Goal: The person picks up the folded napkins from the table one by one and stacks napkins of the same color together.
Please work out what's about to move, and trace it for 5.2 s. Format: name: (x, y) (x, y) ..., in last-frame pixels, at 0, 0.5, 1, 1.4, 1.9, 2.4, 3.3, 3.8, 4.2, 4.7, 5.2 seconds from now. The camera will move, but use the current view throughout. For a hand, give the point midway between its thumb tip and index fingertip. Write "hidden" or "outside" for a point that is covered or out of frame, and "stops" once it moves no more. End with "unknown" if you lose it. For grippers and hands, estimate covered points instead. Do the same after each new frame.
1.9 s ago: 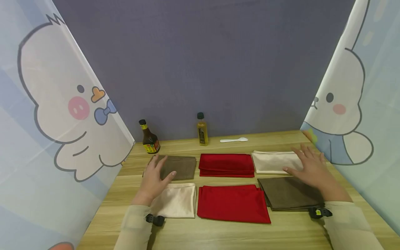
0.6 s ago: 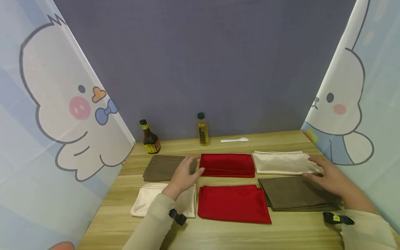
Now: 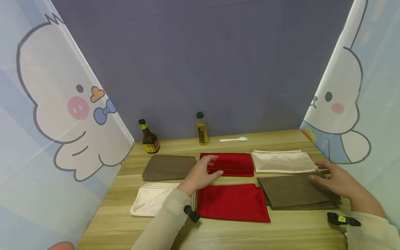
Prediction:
folded brown napkin: (296, 191) (296, 191) (296, 191) (296, 191) (296, 190) (296, 190) (298, 188) (300, 185) (299, 184) stops
left hand: (221, 167) (234, 169) (245, 176) (251, 180) (258, 183) (262, 186) (264, 184) (268, 182) (271, 184) (274, 188) (274, 187)
right hand: (318, 173) (321, 175) (320, 178) (320, 181) (320, 182) (319, 183) (323, 181) (326, 176) (326, 174) (329, 171) (330, 170)

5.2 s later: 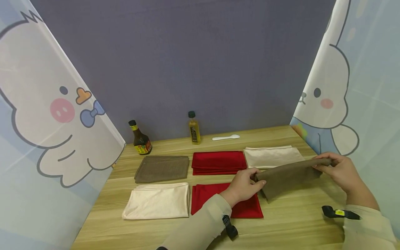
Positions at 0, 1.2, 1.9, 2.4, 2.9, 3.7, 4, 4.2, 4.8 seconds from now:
folded brown napkin: (292, 177) (280, 166) (263, 158) (246, 153) (233, 150) (222, 148) (217, 146) (212, 145) (200, 145)
left hand: (267, 184) (255, 166) (235, 154) (214, 147) (205, 147) (193, 143) (190, 145) (186, 145) (173, 143)
right hand: (319, 165) (312, 159) (294, 149) (275, 143) (257, 137) (246, 134) (243, 134) (239, 135) (226, 139)

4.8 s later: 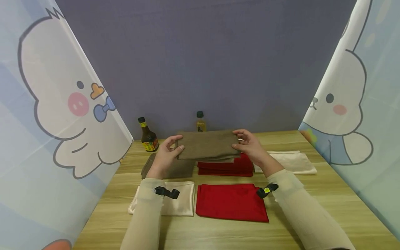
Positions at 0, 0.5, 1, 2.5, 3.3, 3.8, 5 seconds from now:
folded brown napkin: (208, 145) (200, 147) (192, 148) (172, 158) (170, 162) stops
left hand: (181, 142) (175, 146) (167, 147) (147, 154) (146, 160) (146, 164) (145, 165)
right hand: (234, 141) (225, 142) (217, 142) (192, 154) (188, 160) stops

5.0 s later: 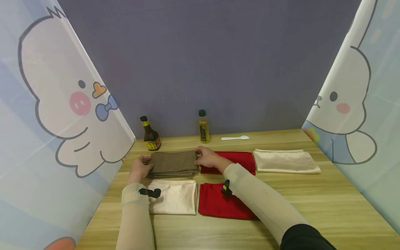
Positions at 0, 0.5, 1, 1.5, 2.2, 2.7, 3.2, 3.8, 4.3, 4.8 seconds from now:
left hand: (147, 164) (146, 157) (157, 154) (173, 158) (187, 169) (196, 176) (201, 181) (202, 184) (203, 188) (204, 190)
right hand: (193, 159) (198, 158) (202, 160) (218, 164) (239, 178) (250, 181) (254, 183) (256, 187) (256, 190) (257, 193)

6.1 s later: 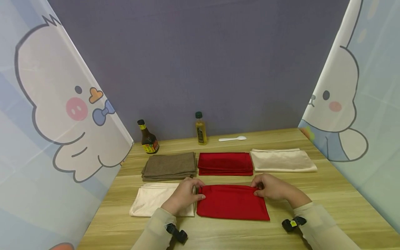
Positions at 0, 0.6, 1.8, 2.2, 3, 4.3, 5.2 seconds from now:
folded red napkin: (232, 202) (232, 200) (231, 194) (230, 191) (231, 186) (229, 178) (226, 162)
left hand: (205, 196) (205, 193) (205, 189) (204, 185) (205, 182) (201, 171) (198, 154)
right hand: (254, 197) (254, 193) (254, 187) (254, 184) (251, 174) (251, 166) (249, 150)

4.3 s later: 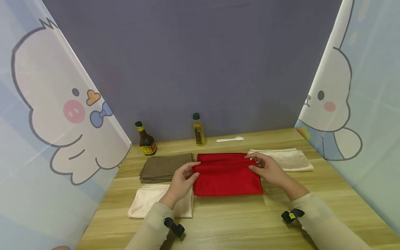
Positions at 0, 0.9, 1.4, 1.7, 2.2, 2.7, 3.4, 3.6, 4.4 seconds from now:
folded red napkin: (227, 178) (224, 162) (223, 156) (222, 152) (223, 151) (223, 152) (225, 155) (224, 155) (225, 158)
left hand: (199, 171) (195, 155) (194, 149) (194, 144) (193, 145) (194, 148) (200, 150) (200, 151) (202, 155)
right hand: (248, 166) (246, 150) (245, 142) (245, 139) (246, 137) (245, 138) (245, 142) (244, 143) (244, 146)

